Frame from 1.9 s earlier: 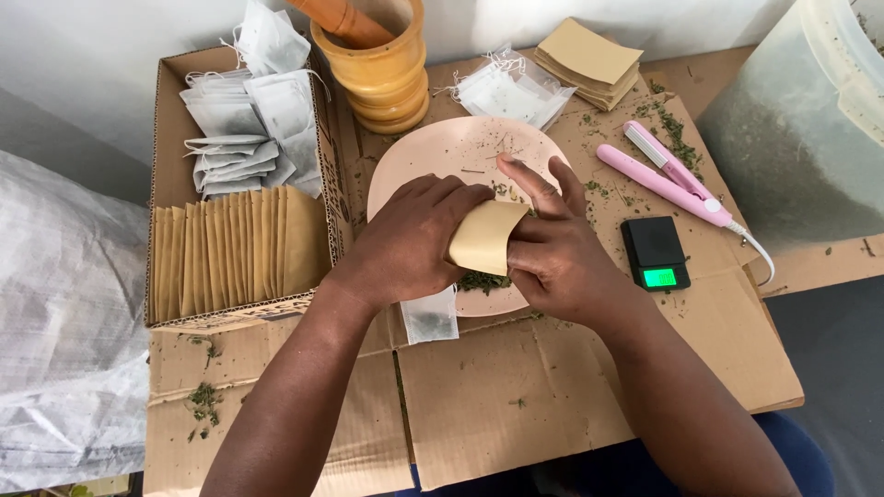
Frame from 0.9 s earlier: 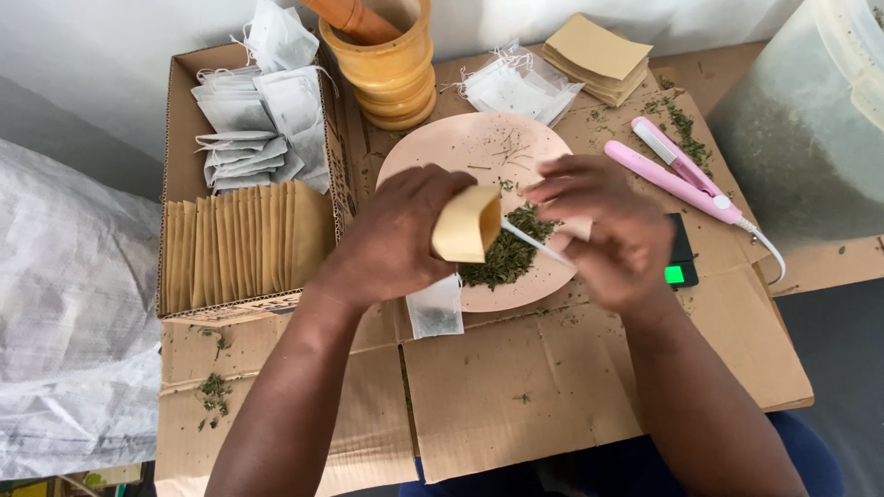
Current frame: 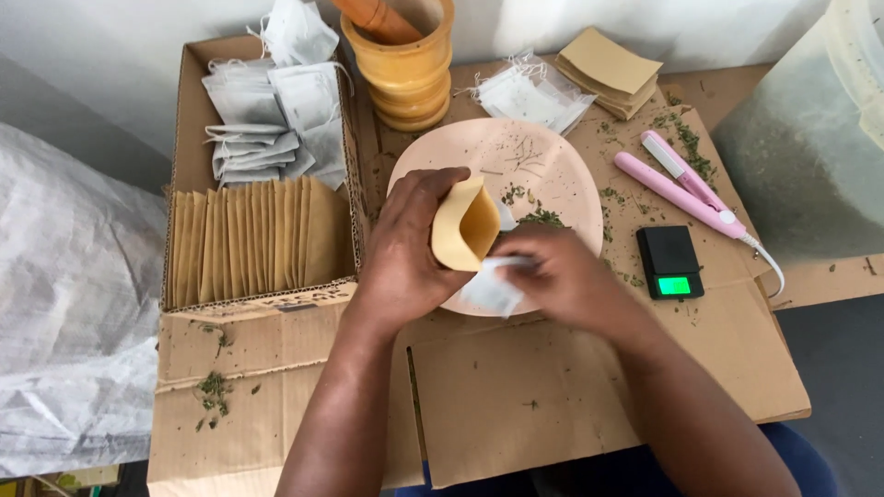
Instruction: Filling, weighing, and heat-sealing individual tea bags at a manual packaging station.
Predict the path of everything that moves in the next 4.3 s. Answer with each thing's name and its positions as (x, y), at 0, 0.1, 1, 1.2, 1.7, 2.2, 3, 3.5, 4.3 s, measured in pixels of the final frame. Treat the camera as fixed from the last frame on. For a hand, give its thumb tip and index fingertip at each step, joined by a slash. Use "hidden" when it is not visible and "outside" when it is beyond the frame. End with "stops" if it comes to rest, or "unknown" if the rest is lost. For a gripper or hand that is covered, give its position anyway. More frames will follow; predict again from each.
brown kraft paper sachet: (460, 225) (467, 222) (472, 204) (472, 202) (471, 201) (478, 204) (489, 213) (485, 213) (496, 222)
filled white tea bag: (496, 284) (535, 247) (531, 173) (530, 175) (526, 180) (527, 187) (526, 191) (518, 196) (531, 206)
left hand: (473, 251)/(464, 174) (479, 249)/(463, 173) (473, 232)/(445, 164) (473, 232)/(441, 163) (473, 234)/(442, 161) (480, 238)/(450, 164) (494, 246)/(465, 170) (496, 253)/(462, 171) (502, 256)/(478, 176)
right hand: (494, 269)/(483, 268) (555, 231)/(552, 220) (556, 156)/(562, 148) (556, 158)/(561, 150) (552, 164)/(556, 154) (523, 175)/(537, 144) (522, 190)/(518, 145) (529, 246)/(520, 219) (517, 218)/(520, 207)

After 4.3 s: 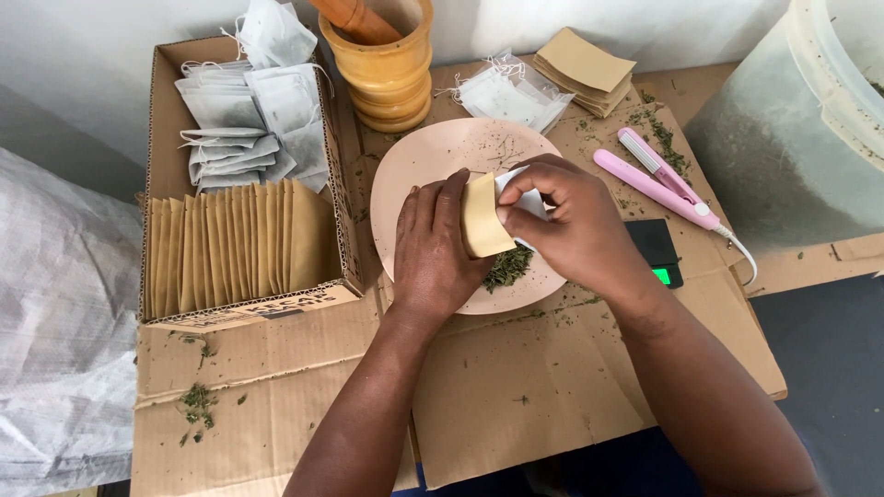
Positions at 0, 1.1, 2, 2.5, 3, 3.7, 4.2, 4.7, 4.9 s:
brown kraft paper sachet: (481, 218) (489, 236) (492, 258) (502, 273) (504, 277) (511, 212) (470, 240) (460, 236) (460, 234)
filled white tea bag: (515, 200) (529, 220) (521, 261) hidden hidden hidden hidden hidden hidden
left hand: (488, 252)/(462, 173) (503, 280)/(495, 187) (503, 289)/(528, 220) (508, 307)/(539, 247) (505, 307)/(547, 246) (472, 240)/(443, 156) (444, 210)/(445, 183) (418, 203)/(429, 177) (419, 203)/(428, 178)
right hand: (502, 213)/(504, 201) (541, 229)/(514, 238) (536, 249)/(516, 252) (524, 284)/(549, 290) (535, 290)/(533, 301) (563, 227)/(546, 226) (503, 260)/(497, 255) (510, 277)/(491, 267) (505, 278)/(495, 267)

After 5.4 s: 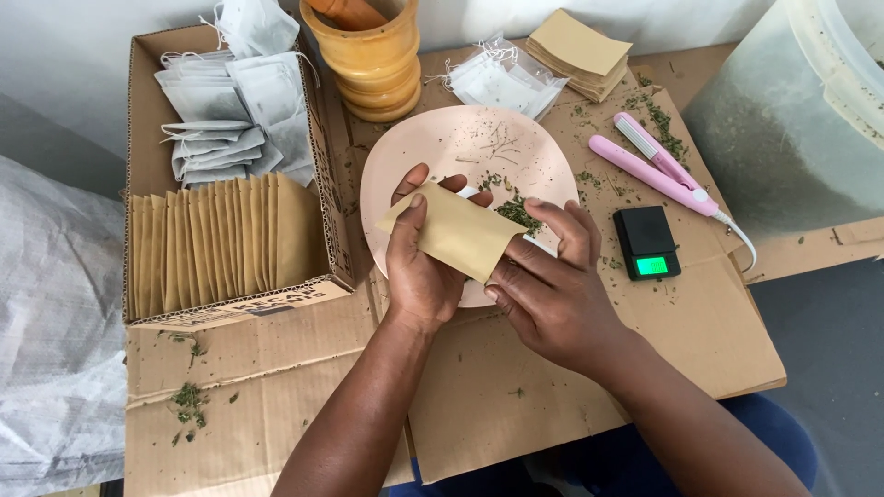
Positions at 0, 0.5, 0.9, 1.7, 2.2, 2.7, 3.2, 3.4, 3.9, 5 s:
brown kraft paper sachet: (456, 231) (469, 239) (474, 239) (465, 235) (456, 230) (457, 221) (498, 198) (504, 197) (508, 253) (480, 239)
left hand: (421, 202)/(422, 172) (434, 207)/(438, 171) (421, 205)/(442, 168) (418, 204)/(429, 167) (406, 204)/(421, 164) (407, 205)/(412, 169) (470, 214)/(428, 159) (486, 229)/(449, 171) (500, 243)/(495, 231) (464, 207)/(465, 216)
right hand: (485, 286)/(484, 271) (480, 293)/(487, 274) (483, 295)/(483, 264) (483, 296)/(477, 264) (484, 288)/(482, 271) (541, 244)/(541, 197) (562, 195)/(589, 148) (542, 197)/(581, 148) (518, 221)/(531, 169) (649, 179)/(654, 139)

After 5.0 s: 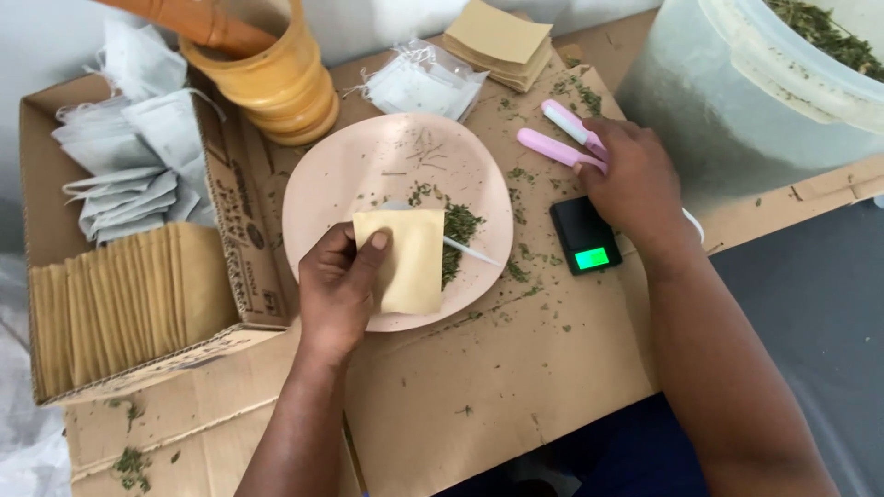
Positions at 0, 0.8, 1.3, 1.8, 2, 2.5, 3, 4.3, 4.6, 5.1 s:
brown kraft paper sachet: (402, 260) (410, 268) (415, 274) (417, 275) (421, 276) (423, 277) (424, 278) (441, 243) stops
pink mini heat-sealing iron: (594, 152) (473, 218) (449, 240) (450, 243) (453, 245) (455, 247) (455, 248) (485, 217) stops
left hand: (379, 230)/(384, 238) (390, 245)/(393, 240) (393, 255)/(399, 229) (399, 257)/(403, 235) (401, 257)/(405, 239) (402, 258)/(405, 238) (403, 256)/(407, 237) (422, 266)/(417, 243) stops
right hand: (584, 166)/(584, 123) (480, 249)/(469, 181) (459, 265)/(452, 210) (462, 264)/(456, 213) (463, 266)/(459, 215) (464, 270)/(461, 216) (464, 267)/(463, 217) (494, 237)/(496, 186) stops

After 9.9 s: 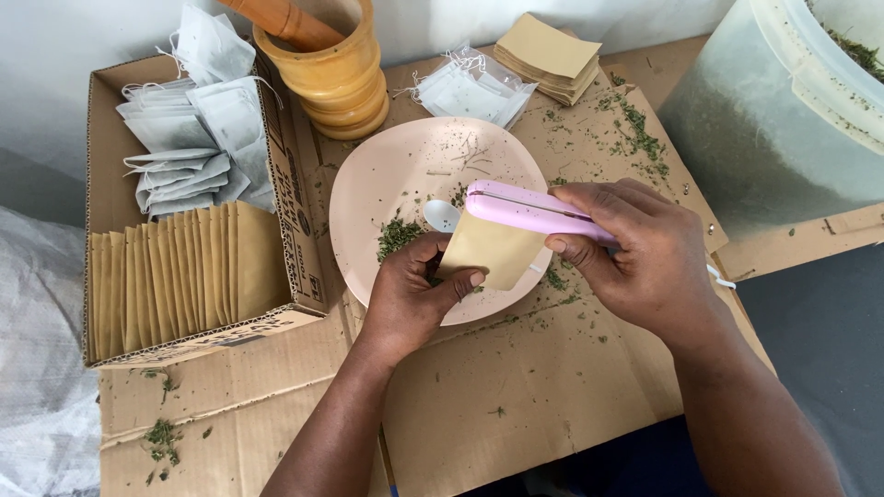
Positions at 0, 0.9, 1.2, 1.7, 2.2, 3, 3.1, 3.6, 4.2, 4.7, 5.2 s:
brown kraft paper sachet: (492, 248) (494, 246) (493, 245) (492, 246) (489, 248) (486, 250) (483, 252) (470, 255) (445, 238) (422, 222) (433, 245)
pink mini heat-sealing iron: (552, 217) (550, 210) (551, 210) (550, 214) (548, 216) (544, 221) (540, 225) (545, 224) (620, 164) (622, 180) (622, 180)
left hand: (482, 273)/(477, 248) (483, 276)/(479, 247) (481, 275)/(477, 248) (481, 275)/(475, 248) (480, 274)/(475, 245) (478, 272)/(475, 245) (476, 269)/(474, 242) (463, 259)/(458, 255) (438, 237)/(431, 231) (421, 225)/(401, 216) (398, 221)/(386, 207)
right hand: (552, 237)/(559, 190) (546, 226)/(557, 187) (549, 231)/(558, 190) (550, 235)/(559, 193) (544, 237)/(553, 192) (541, 240)/(550, 199) (537, 242)/(546, 203) (542, 257)/(540, 193) (611, 180)/(629, 146) (473, 254)/(471, 203) (477, 246)/(466, 212)

